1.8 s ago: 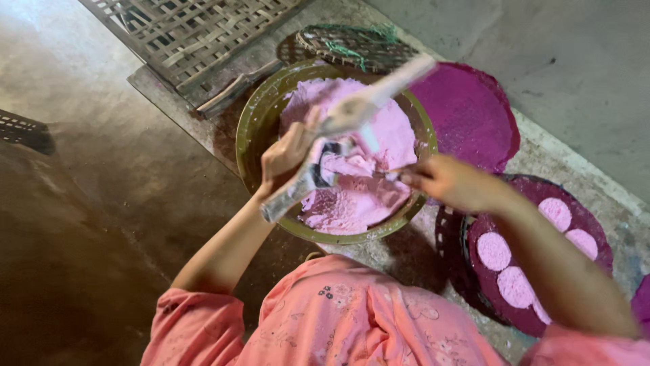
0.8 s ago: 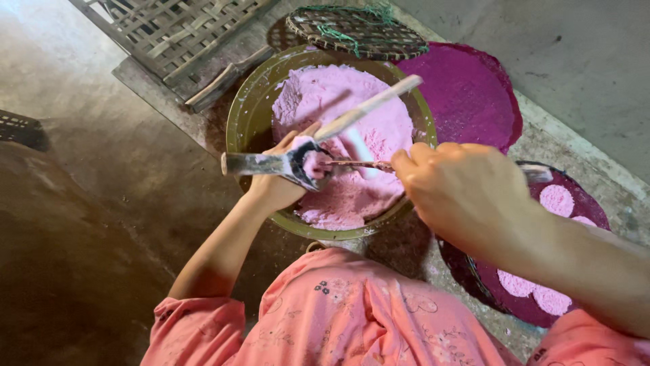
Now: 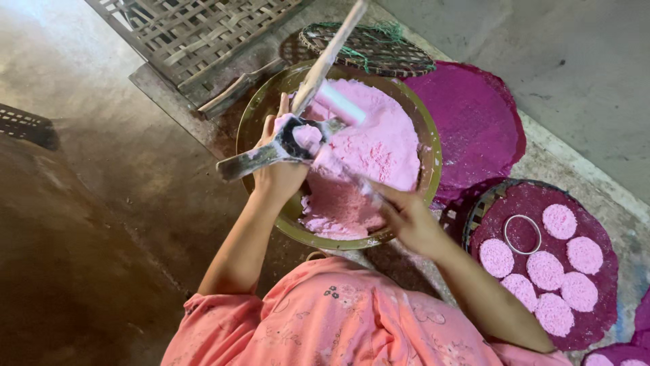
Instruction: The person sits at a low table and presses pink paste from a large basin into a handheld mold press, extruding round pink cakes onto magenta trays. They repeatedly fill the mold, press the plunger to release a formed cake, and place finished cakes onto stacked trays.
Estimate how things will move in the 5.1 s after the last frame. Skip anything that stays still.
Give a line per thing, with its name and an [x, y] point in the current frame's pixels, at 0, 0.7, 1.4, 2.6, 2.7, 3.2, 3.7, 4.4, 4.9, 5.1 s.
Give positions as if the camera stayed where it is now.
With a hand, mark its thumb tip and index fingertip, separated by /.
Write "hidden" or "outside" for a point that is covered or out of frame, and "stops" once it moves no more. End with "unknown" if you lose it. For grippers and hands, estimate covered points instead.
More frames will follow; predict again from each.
wooden mold press with brass barrel: [299, 139] [334, 166] [378, 202] [627, 286] [647, 298] [635, 294] [544, 296] [551, 263] [554, 266] [555, 255]
wooden plunger with white piston: [317, 76] [360, 85] [456, 153] outside outside outside [608, 313] [592, 269] [592, 274] [590, 262]
narrow paste spatula: [361, 185] [390, 162] hidden [386, 206] stops
thin white ring: [522, 234] [522, 234] [522, 234] [522, 234] [525, 235] [519, 264] [533, 264] stops
dark red mat with pink cakes: [544, 264] [544, 264] [544, 264] [550, 262] [549, 262] [547, 262] [570, 262] stops
round woven bamboo tray: [530, 256] [530, 256] [530, 256] [545, 257] [544, 259] [539, 265] [561, 264] stops
left hand: [319, 144]/[297, 109] [318, 148]/[331, 100] [378, 227]/[395, 206] [516, 199]/[509, 176] [501, 198]/[505, 181] [482, 271]/[501, 230] [543, 192]/[582, 210] [535, 180]/[544, 187] [535, 183]/[552, 196] [551, 173]/[561, 184]
right hand: [378, 205]/[367, 176] [404, 171]/[391, 168] [492, 162]/[471, 103] outside/[603, 329] outside/[615, 330] outside/[611, 325] outside/[540, 347] [621, 305]/[572, 302] [609, 306]/[580, 333] [604, 295]/[576, 311]

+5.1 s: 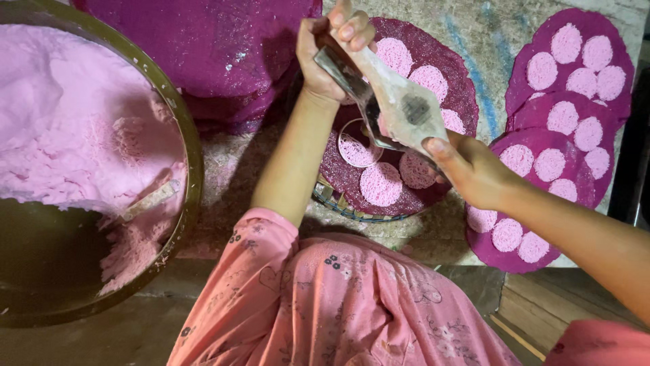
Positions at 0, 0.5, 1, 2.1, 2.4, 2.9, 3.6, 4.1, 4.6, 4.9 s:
wooden mold press with brass barrel: [376, 122] [380, 126] [367, 112] [476, 124] [355, 138] [313, 114] [310, 108] [330, 95] [336, 61] outside
wooden plunger with white piston: [411, 110] [413, 109] [406, 103] [522, 145] [391, 120] [335, 94] [332, 90] [349, 78] [375, 52] outside
thin white ring: [361, 143] [361, 143] [361, 143] [321, 122] [318, 127] [318, 127] [318, 127] [318, 127] [318, 121] [317, 116]
left hand: [319, 9]/[336, 21] [316, 23]/[335, 33] [306, 1]/[334, 12] [323, 149]/[310, 77] [250, 41]/[324, 14] [186, 27]/[232, 54] [192, 15]/[234, 46] [214, 3]/[254, 31] [322, 117]/[301, 63] [331, 141]/[298, 70]
right hand: [435, 141]/[428, 158] [434, 141]/[429, 169] [428, 135]/[410, 139] [511, 201]/[471, 163] [421, 145]/[400, 174] [365, 110]/[385, 144] [360, 110]/[357, 107] [375, 93]/[379, 108] [416, 98]/[379, 100] [387, 18]/[363, 44]

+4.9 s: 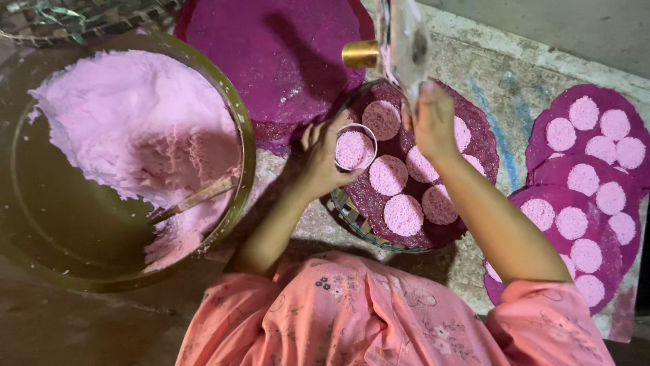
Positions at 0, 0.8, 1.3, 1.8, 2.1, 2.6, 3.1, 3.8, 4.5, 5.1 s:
wooden mold press with brass barrel: [384, 53] [271, 70] [271, 70] [271, 70] [271, 70] [271, 70] [271, 70] [301, 44] [540, 211] [579, 225]
wooden plunger with white piston: [411, 46] [258, 67] [258, 67] [258, 67] [258, 67] [258, 67] [258, 67] [302, 33] [548, 201] [590, 218]
thin white ring: [354, 147] hidden hidden hidden hidden [278, 206] stops
dark red mat with pink cakes: [416, 165] [416, 165] [407, 157] [397, 151] [454, 145] [529, 131] [535, 121] stops
round magenta mesh mat: [274, 56] [274, 56] [274, 56] [274, 56] [274, 56] [274, 56] [274, 56] [274, 56] [333, 78] [405, 154]
left hand: [362, 173]/[343, 109] [314, 180]/[312, 161] [356, 111]/[337, 99] [378, 108]/[366, 103] [466, 95]/[455, 90] [548, 83]/[540, 70] [303, 168]/[300, 158] [285, 137]/[291, 122] [387, 107]/[386, 103] [463, 204]/[479, 195]
right hand: [424, 74]/[401, 93] [459, 120]/[471, 102] [496, 175]/[506, 168] [511, 168]/[512, 168] [602, 153]/[600, 152] outside [410, 126]/[416, 108] [297, 90]/[299, 57] [508, 260]/[521, 241] [547, 277]/[562, 255]

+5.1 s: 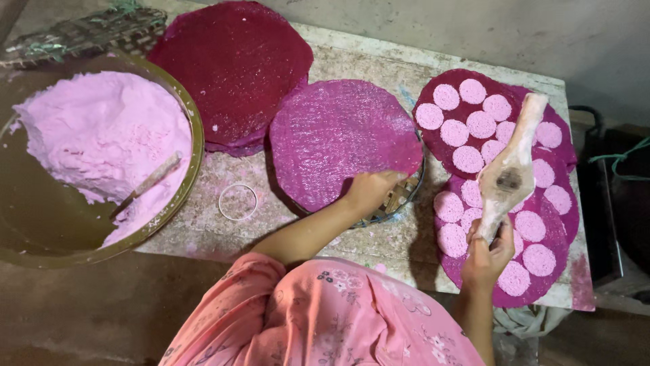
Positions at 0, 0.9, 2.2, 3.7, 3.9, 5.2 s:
wooden mold press with brass barrel: [503, 188] [400, 166] [31, 222] [63, 197] [69, 177] [84, 154]
wooden plunger with white piston: [508, 179] [425, 162] [219, 222] [50, 96] [19, 83] [39, 78]
narrow paste spatula: [147, 184] [147, 184] [147, 184] [87, 117] [115, 145] [77, 106]
thin white ring: [238, 201] [289, 186] hidden [254, 189] stops
left hand: [399, 179]/[412, 171] [275, 178]/[272, 172] [39, 244]/[55, 227] [53, 208]/[61, 190] [66, 177]/[78, 168] [67, 157]/[34, 137]
right hand: [479, 232]/[488, 211] [414, 211]/[395, 201] [206, 202]/[199, 183] [142, 131]/[94, 108] [149, 161]/[124, 139] [130, 126]/[81, 96]

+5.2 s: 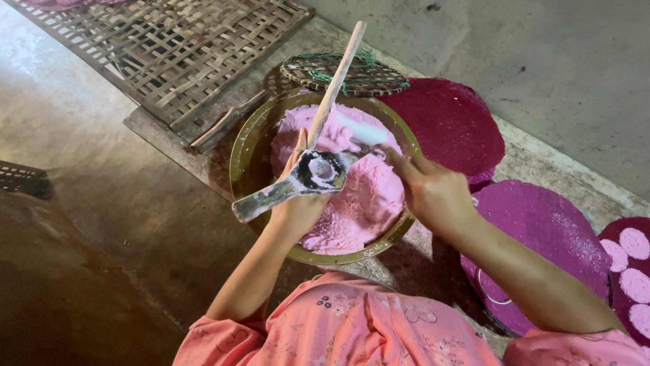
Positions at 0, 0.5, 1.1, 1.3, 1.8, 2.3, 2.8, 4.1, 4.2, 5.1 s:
wooden mold press with brass barrel: [319, 171] [317, 177] [311, 181] [314, 181] [314, 182] [321, 185] [290, 166] [273, 185] [278, 186] [278, 192]
wooden plunger with white piston: [325, 107] [326, 113] [324, 117] [331, 113] [333, 114] [345, 132] [289, 100] [322, 125] [325, 124] [320, 137]
narrow paste spatula: [378, 150] [385, 151] [385, 141] [375, 166] [382, 151] [359, 181] [334, 174] [370, 162] [366, 163] [381, 162]
left hand: [335, 179]/[327, 157] [329, 185]/[327, 166] [329, 188]/[307, 147] [329, 189]/[320, 162] [329, 192]/[318, 164] [320, 188]/[312, 143] [294, 168]/[285, 146] [287, 210]/[298, 192] [293, 211]/[300, 197] [299, 217]/[299, 202]
right hand: [401, 178]/[387, 146] [401, 172]/[390, 145] [404, 168]/[396, 145] [402, 181]/[391, 157] [404, 178]/[396, 159] [370, 193]/[362, 182] [353, 202]/[343, 179] [383, 180]/[369, 166] [383, 179]/[370, 171] [400, 179]/[386, 157]

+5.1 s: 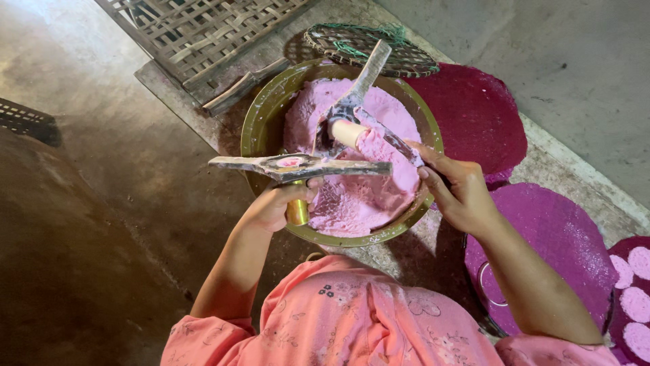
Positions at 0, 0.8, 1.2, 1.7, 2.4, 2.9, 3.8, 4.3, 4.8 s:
wooden mold press with brass barrel: [291, 168] [258, 154] [273, 173] [274, 173] [317, 172] [295, 151] [321, 158] [311, 170] [311, 165]
wooden plunger with white piston: [342, 115] [268, 91] [270, 115] [268, 114] [354, 122] [314, 94] [352, 101] [347, 129] [349, 121]
narrow paste spatula: [404, 149] [364, 180] [320, 170] [338, 204] [390, 157] [369, 146] [387, 173] [376, 177] [378, 166]
left hand: [310, 196]/[312, 181] [289, 170]/[285, 153] [294, 164]/[262, 137] [295, 168]/[267, 143] [334, 175]/[329, 143] [316, 146]/[312, 134] [333, 158]/[305, 104] [329, 172]/[332, 148] [332, 170]/[331, 144]
right hand: [422, 170]/[410, 144] [389, 192]/[370, 168] [337, 183]/[337, 178] [361, 211]/[363, 213] [416, 163]/[411, 152] [399, 170]/[388, 149] [405, 177]/[393, 170] [419, 191]/[416, 188] [433, 181]/[415, 174]

